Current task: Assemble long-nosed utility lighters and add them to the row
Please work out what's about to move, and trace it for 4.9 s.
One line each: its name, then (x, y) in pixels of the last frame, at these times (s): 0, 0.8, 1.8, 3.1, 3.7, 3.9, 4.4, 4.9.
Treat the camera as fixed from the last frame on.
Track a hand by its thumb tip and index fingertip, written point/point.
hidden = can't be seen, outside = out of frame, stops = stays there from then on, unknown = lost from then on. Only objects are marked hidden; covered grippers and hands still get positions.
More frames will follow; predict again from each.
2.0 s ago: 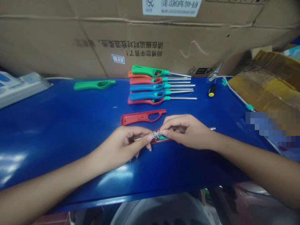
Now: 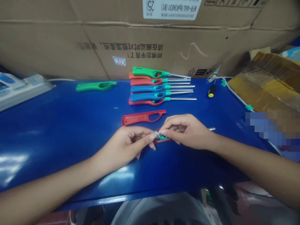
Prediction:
clear lighter fuel tank: (148, 136) (142, 141) (142, 141) (142, 142) hidden hidden hidden hidden
left hand: (158, 135)/(158, 144) (148, 144)/(149, 142) (145, 143)/(148, 142) (144, 143)/(146, 143) (150, 149)/(158, 140) (150, 148)/(162, 142) (148, 143)/(163, 138) (147, 142)/(162, 140)
right hand: (159, 135)/(161, 135) (164, 123)/(160, 132) (163, 130)/(158, 133) (168, 141)/(159, 134) (167, 136)/(163, 138) (168, 136)/(163, 139) (169, 135)/(164, 137) (172, 134)/(168, 138)

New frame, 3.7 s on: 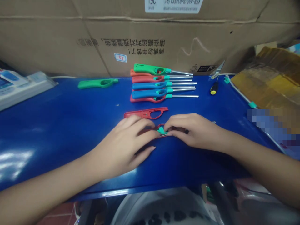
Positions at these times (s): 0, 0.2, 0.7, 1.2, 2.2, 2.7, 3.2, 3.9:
red lighter casing cover half: (145, 114) (145, 114) (145, 114) (145, 114) (145, 114) (152, 112) (152, 121) (151, 130)
left hand: (152, 145)/(159, 136) (152, 144)/(163, 138) (149, 139)/(164, 135) (149, 139)/(163, 136) (151, 138)/(161, 134) (144, 124)/(151, 115) (141, 129)/(147, 118) (141, 139)/(146, 131)
right hand: (169, 132)/(165, 134) (170, 132)/(164, 135) (170, 132)/(166, 134) (173, 131)/(169, 134) (179, 115)/(161, 115) (173, 115)/(174, 115) (170, 119)/(165, 111) (166, 134)/(162, 125)

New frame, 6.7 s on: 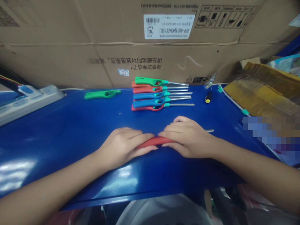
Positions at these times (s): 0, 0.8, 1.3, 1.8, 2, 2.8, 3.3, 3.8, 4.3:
red lighter body with metal nozzle: (157, 142) (157, 132) (155, 130) (152, 119) (154, 123) (155, 130) (158, 125) (158, 126) (158, 129)
red lighter casing cover half: (153, 141) (152, 132) (151, 130) (146, 120) (148, 123) (149, 132) (151, 125) (150, 126) (150, 129)
teal nozzle collar: hidden hidden hidden (182, 111) (173, 118) (172, 129) (175, 119) (176, 119) (176, 125)
left hand: (154, 149)/(153, 137) (148, 140)/(147, 131) (147, 137)/(147, 131) (142, 127)/(140, 123) (143, 130)/(142, 125) (150, 138)/(144, 142) (148, 134)/(151, 122) (148, 134)/(147, 123) (148, 137)/(147, 129)
right hand: (165, 144)/(159, 139) (169, 135)/(168, 130) (168, 133)/(167, 124) (182, 114)/(181, 113) (175, 120)/(172, 118) (175, 128)/(170, 129) (175, 122)/(173, 119) (175, 121)/(173, 119) (173, 129)/(173, 126)

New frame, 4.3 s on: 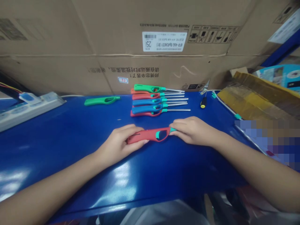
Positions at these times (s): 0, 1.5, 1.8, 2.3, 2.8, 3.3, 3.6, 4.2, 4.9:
red lighter body with metal nozzle: (156, 134) (162, 140) (156, 142) (152, 143) (153, 142) (153, 143) (157, 140) (162, 137) (162, 137)
red lighter casing cover half: (148, 134) (157, 139) (153, 142) (152, 142) (152, 143) (152, 142) (155, 141) (159, 137) (159, 137)
black and yellow screwdriver: (204, 101) (172, 91) (128, 113) (129, 115) (131, 114) (130, 114) (135, 107) (173, 114) (173, 114)
tiny silver screw: (119, 119) (119, 119) (119, 119) (119, 119) (119, 119) (116, 121) (118, 117) (150, 127) (146, 130)
left hand: (146, 142)/(145, 134) (147, 149)/(153, 138) (147, 152)/(150, 141) (146, 151)/(147, 142) (146, 151)/(147, 142) (146, 152)/(147, 141) (147, 151)/(149, 139) (146, 136)/(148, 130) (142, 134)/(145, 133)
right hand: (170, 134)/(170, 131) (173, 78)/(171, 89) (118, 112)/(123, 112) (126, 111)/(128, 112) (130, 108)/(130, 110) (128, 110)/(129, 111) (137, 96)/(136, 103) (180, 102)/(175, 108) (179, 98)/(176, 109)

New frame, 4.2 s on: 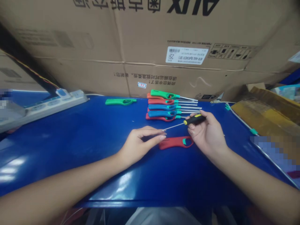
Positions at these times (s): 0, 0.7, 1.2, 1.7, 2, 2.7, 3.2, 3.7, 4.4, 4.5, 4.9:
black and yellow screwdriver: (190, 121) (191, 121) (194, 122) (192, 126) (194, 136) (196, 125) (196, 126) (194, 126) (190, 128) stops
tiny silver screw: (164, 131) (161, 132) (164, 138) (164, 144) (169, 161) (169, 154) (169, 151) (166, 142) (165, 144) stops
left hand: (165, 138)/(166, 133) (161, 136)/(164, 135) (165, 142)/(166, 143) (166, 147)/(167, 147) (170, 163)/(171, 166) (173, 163)/(172, 153) (171, 155)/(171, 156) (165, 151)/(169, 136) (165, 152)/(168, 143) (165, 152)/(168, 144) (166, 153)/(167, 146)
right hand: (198, 110)/(194, 115) (199, 106)/(195, 116) (203, 107)/(196, 117) (201, 112)/(196, 121) (200, 131)/(190, 133) (199, 123)/(207, 104) (198, 126)/(207, 106) (193, 128)/(205, 109) (190, 133)/(199, 112) (190, 133)/(199, 112) (189, 136)/(200, 115)

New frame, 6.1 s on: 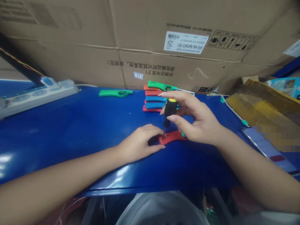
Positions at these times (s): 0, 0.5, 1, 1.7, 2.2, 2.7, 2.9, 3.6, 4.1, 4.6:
black and yellow screwdriver: (169, 113) (180, 114) (179, 120) (182, 114) (176, 116) (183, 119) (177, 114) (180, 118) (183, 121) (182, 120)
left hand: (165, 148)/(166, 139) (165, 148)/(168, 138) (165, 147)/(170, 139) stops
right hand: (167, 121)/(162, 97) (176, 116)/(172, 99) (186, 122)/(170, 103) (184, 113)/(175, 95) (184, 115)/(171, 102) (171, 124)/(171, 104) (182, 115)/(172, 92) (187, 118)/(169, 105) (180, 123)/(173, 111) (183, 117)/(171, 103)

